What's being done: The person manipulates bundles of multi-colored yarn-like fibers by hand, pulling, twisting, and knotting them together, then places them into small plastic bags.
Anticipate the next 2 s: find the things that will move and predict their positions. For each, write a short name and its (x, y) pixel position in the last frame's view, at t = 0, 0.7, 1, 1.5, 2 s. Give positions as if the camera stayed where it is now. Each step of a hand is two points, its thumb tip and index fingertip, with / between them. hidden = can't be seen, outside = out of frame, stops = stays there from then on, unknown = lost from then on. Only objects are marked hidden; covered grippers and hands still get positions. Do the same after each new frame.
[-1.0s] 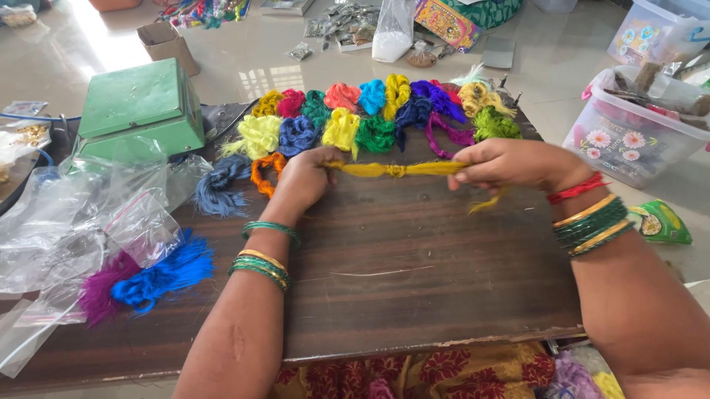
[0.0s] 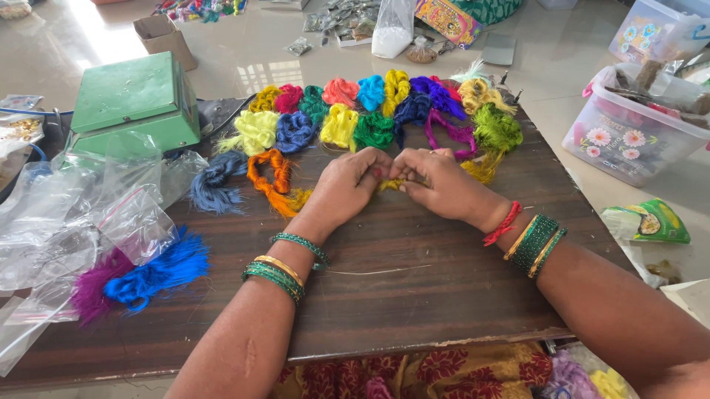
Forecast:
left hand: (377, 180)/(386, 164) (390, 185)/(399, 173) (386, 184)/(390, 172) stops
right hand: (403, 191)/(396, 179) (403, 174)/(412, 169) (408, 174)/(405, 169) (402, 183)/(402, 173) (401, 183)/(402, 174)

